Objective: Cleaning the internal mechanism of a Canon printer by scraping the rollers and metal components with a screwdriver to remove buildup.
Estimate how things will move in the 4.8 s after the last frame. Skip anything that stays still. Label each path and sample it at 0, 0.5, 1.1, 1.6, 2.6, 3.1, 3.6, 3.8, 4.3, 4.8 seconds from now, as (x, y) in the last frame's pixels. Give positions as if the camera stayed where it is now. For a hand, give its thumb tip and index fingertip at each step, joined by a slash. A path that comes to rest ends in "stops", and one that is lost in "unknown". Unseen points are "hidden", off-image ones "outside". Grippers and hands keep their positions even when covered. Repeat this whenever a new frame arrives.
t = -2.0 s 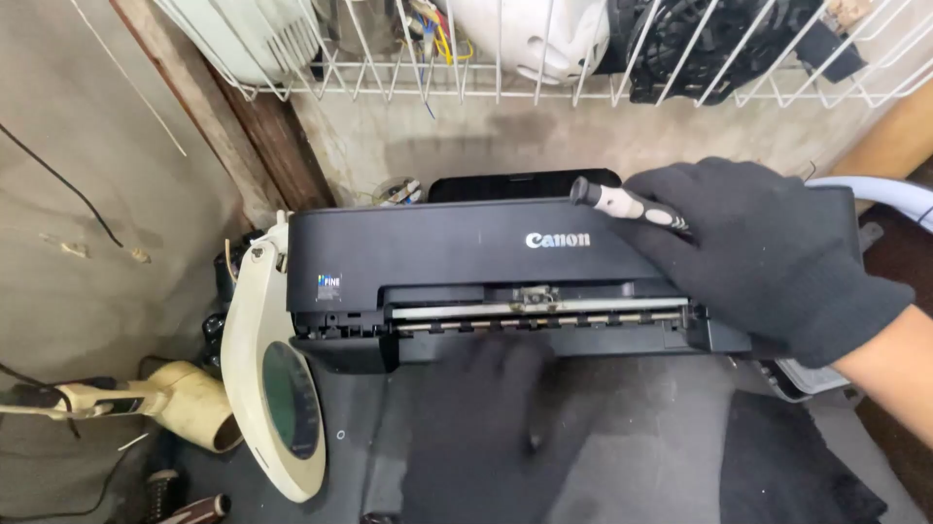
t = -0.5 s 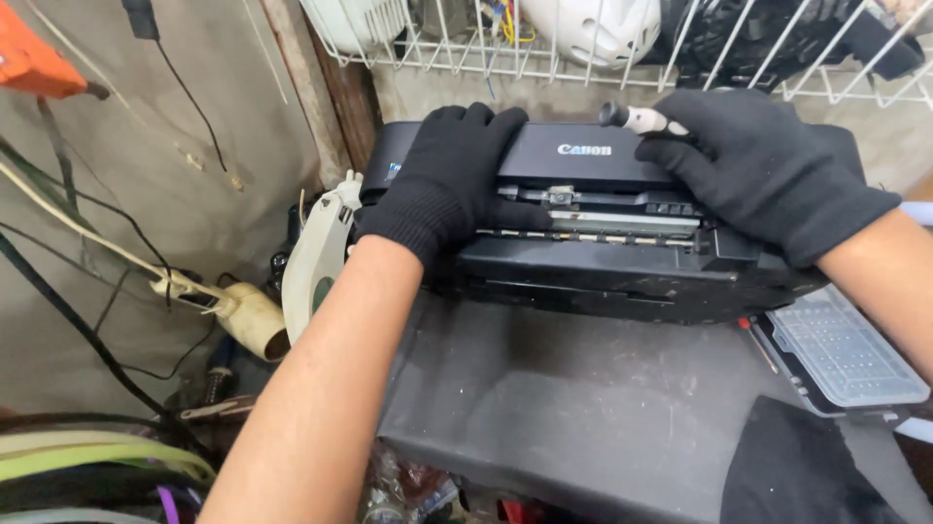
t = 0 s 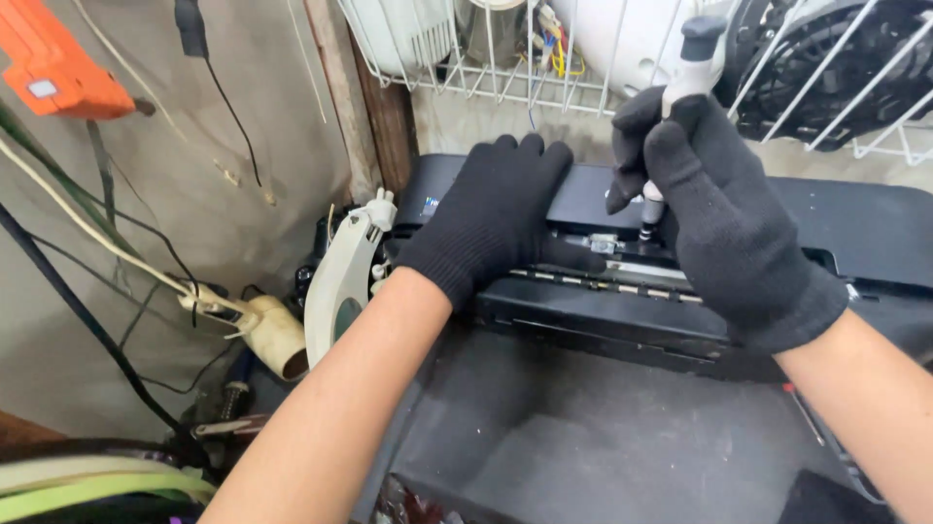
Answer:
white and black screwdriver: (675, 131) (641, 187) (687, 179) (659, 207) (660, 191) (663, 193) (655, 191) (648, 196) (663, 211) (678, 222)
black Canon printer: (671, 269) (660, 264) (658, 267) (650, 265) (656, 267) (651, 271) (649, 271) (648, 269) stops
left hand: (597, 272)/(561, 172) (611, 264)/(560, 180) (608, 284)/(567, 168) (611, 275)/(558, 177) (597, 251)/(562, 173) (605, 268)/(564, 180) stops
right hand: (660, 128)/(622, 129) (607, 211)/(603, 178) (640, 204)/(635, 182) (613, 239)/(667, 126) (604, 139)/(628, 223) (588, 190)/(654, 229) (593, 150)/(611, 157) (592, 119)/(598, 233) (711, 201)/(614, 241) (663, 159)/(612, 244)

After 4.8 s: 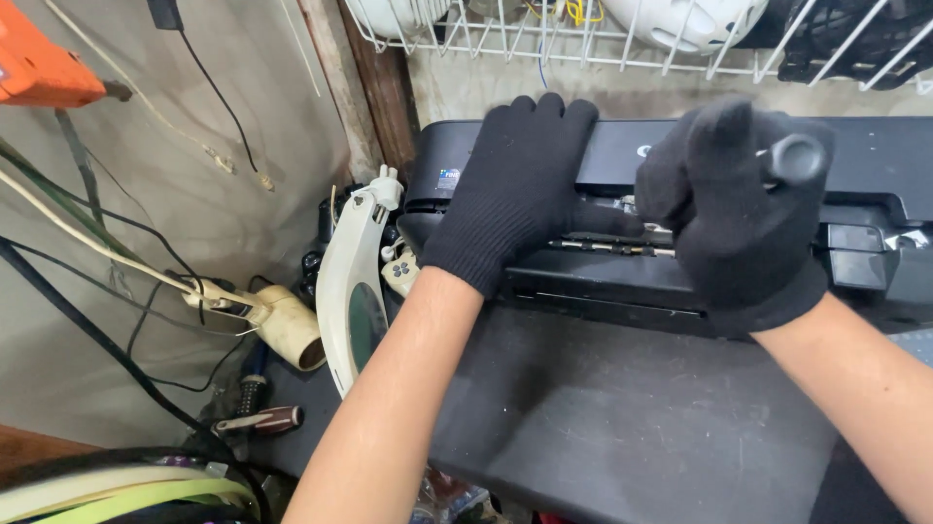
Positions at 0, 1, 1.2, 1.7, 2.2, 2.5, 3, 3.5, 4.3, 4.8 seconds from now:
white and black screwdriver: (744, 178) (785, 201) (774, 225) (766, 162) (765, 166) (743, 156) (736, 158) (727, 162) (669, 194) (662, 187)
black Canon printer: (682, 226) (674, 229) (680, 232) (677, 232) (701, 240) (689, 232) (683, 230) (683, 230) (689, 231) (683, 222)
right hand: (735, 102)/(655, 208) (710, 165)/(743, 194) (781, 209)/(709, 213) (667, 196)/(711, 102) (696, 202)/(776, 165) (686, 185)/(737, 148) (682, 190)/(733, 145) (666, 179)/(761, 148) (678, 194)/(769, 195) (758, 291)/(700, 200)

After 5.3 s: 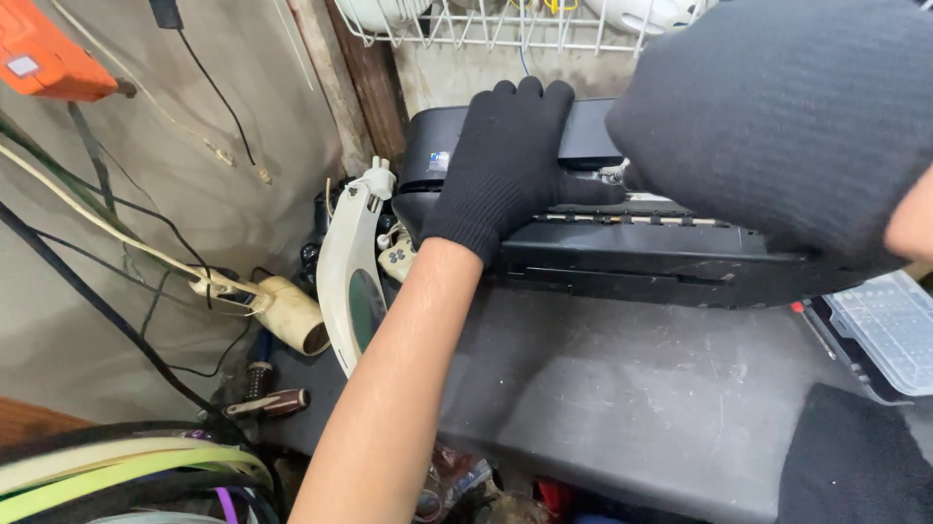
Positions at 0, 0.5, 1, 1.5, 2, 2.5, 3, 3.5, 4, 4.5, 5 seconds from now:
white and black screwdriver: (637, 163) (640, 162) hidden hidden hidden hidden (719, 91) (664, 92) (680, 89) (697, 87) (686, 115)
left hand: (621, 199)/(562, 112) (622, 194)/(565, 108) (619, 195)/(561, 113) (599, 166)/(570, 126) (610, 185)/(572, 118) (588, 156)/(567, 128) (627, 218)/(568, 98) (618, 208)/(565, 111) (616, 199)/(564, 122) (619, 216)/(572, 95) (620, 211)/(570, 110)
right hand: (865, 134)/(850, 97) (755, 136)/(741, 126) (604, 85)/(600, 92) (560, 144)/(566, 156) (600, 94)/(702, 157) (567, 110)/(622, 183) (694, 77)/(737, 120) (632, 70)/(692, 100) (637, 16)/(658, 126) (687, 8)/(718, 116) (664, 58)/(717, 124)

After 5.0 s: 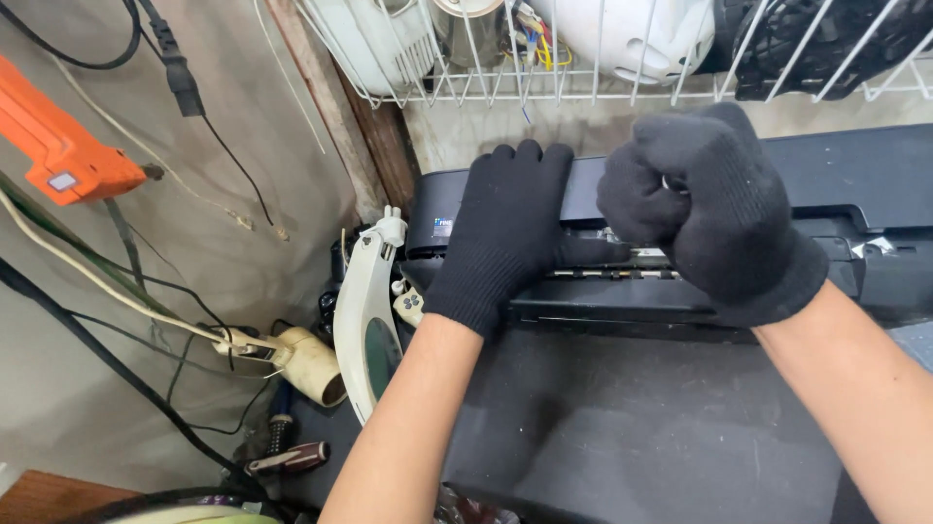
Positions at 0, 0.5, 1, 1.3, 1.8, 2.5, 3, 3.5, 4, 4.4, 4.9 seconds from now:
white and black screwdriver: (672, 183) (629, 219) (680, 218) (673, 220) (665, 222) (656, 224) (652, 215) (659, 200) (666, 219) (684, 221) (680, 231)
right hand: (646, 133)/(703, 191) (615, 140)/(623, 220) (763, 91)/(731, 197) (654, 191)/(715, 278) (652, 124)/(705, 197) (597, 242)/(624, 188) (618, 234)/(648, 224) (618, 216)/(639, 209) (624, 238)/(638, 237) (636, 243)/(648, 244) (629, 249)/(661, 246)

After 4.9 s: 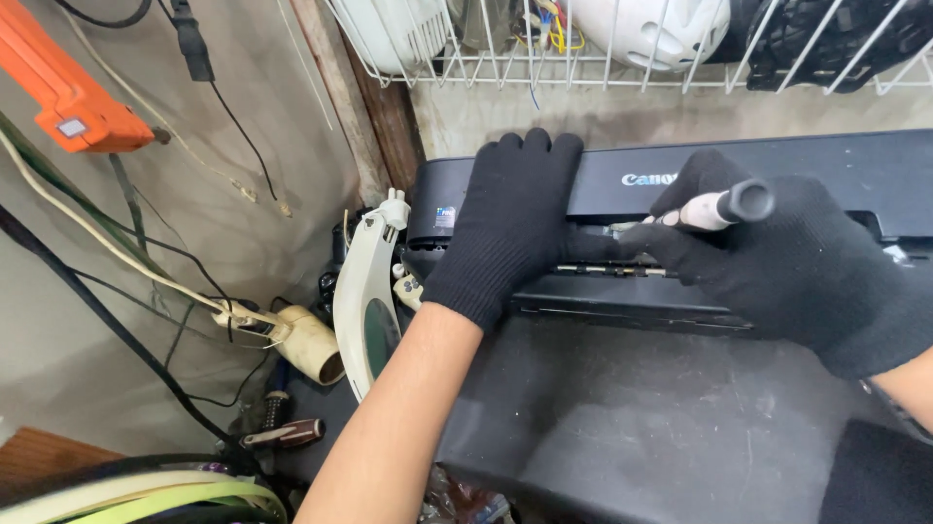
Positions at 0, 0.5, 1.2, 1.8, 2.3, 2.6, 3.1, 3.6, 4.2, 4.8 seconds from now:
white and black screwdriver: (691, 215) (676, 233) (707, 162) (702, 184) (725, 138) (744, 149) (729, 154) (722, 158) (649, 193) (653, 182)
left hand: (623, 254)/(575, 151) (617, 249)/(577, 152) (637, 245)/(576, 156) (628, 239)/(575, 151) (629, 252)/(573, 152) (632, 256)/(584, 148) (632, 258)/(585, 140) (634, 257)/(598, 138) (626, 236)/(592, 147) (629, 238)/(593, 152)
right hand: (639, 233)/(671, 231) (642, 244)/(660, 238) (637, 190)/(646, 201) (683, 161)/(704, 215) (781, 96)/(728, 171) (737, 91)/(688, 157) (658, 160)/(676, 174) (646, 176)/(679, 186) (645, 231)/(610, 186) (622, 206)/(654, 210)

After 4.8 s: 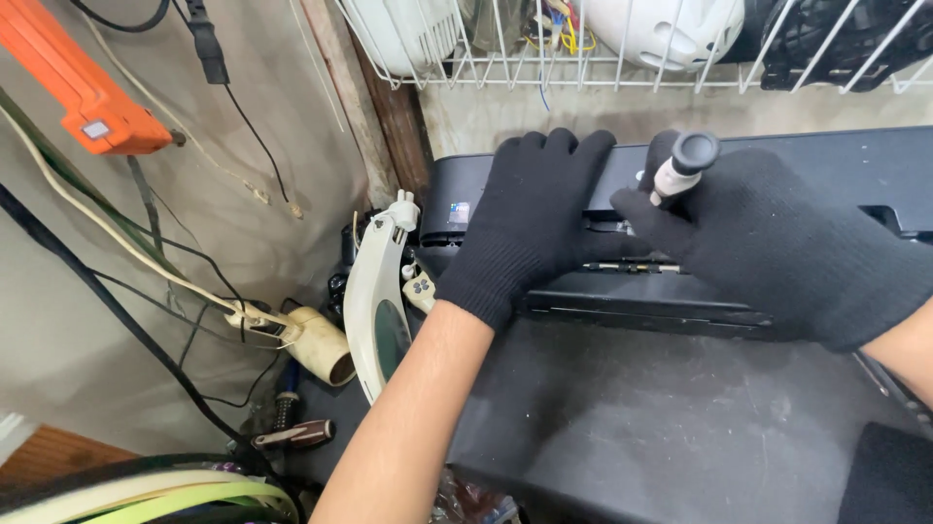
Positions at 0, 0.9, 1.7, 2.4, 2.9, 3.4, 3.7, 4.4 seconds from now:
white and black screwdriver: (666, 183) (724, 167) (701, 215) (706, 170) (715, 167) (707, 170) (707, 170) (731, 155)
left hand: (641, 240)/(606, 154) (651, 259)/(606, 156) (644, 247)/(607, 155) (639, 282)/(625, 134) (640, 277)/(623, 134) (640, 273)/(620, 136) (644, 266)/(622, 135) (648, 263)/(628, 130)
right hand: (635, 208)/(667, 212) (654, 196)/(686, 190) (670, 253)/(665, 234) (649, 212)/(659, 194) (656, 208)/(669, 218) (709, 234)/(688, 209) (644, 206)/(661, 219) (658, 197)/(690, 249)

